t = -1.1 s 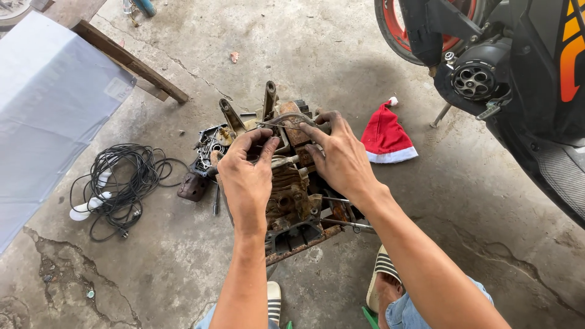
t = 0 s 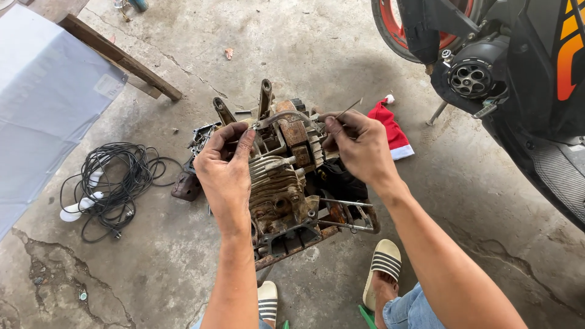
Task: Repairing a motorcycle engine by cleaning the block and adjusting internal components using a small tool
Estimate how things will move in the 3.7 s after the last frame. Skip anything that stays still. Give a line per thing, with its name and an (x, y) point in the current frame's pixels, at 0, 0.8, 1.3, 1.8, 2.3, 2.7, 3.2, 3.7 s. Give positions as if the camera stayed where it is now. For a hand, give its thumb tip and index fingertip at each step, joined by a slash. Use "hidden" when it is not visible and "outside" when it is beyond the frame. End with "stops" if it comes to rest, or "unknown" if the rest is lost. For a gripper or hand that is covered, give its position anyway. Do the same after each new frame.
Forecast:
thin metal linkage rod with hooked end: (340, 115) (363, 125) (361, 120) (349, 122) (335, 145) (339, 103) (323, 111) (361, 99)
left hand: (254, 130)/(248, 128) (259, 136)/(253, 131) (273, 142)/(269, 135) (272, 142)/(269, 135) (274, 142)/(272, 136) stops
right hand: (326, 122)/(320, 124) (341, 126)/(332, 124) (334, 125)/(327, 126) (327, 127)/(320, 129) (319, 138)/(310, 133) (316, 129)/(312, 129) (318, 131)/(320, 130) (335, 109)/(334, 113)

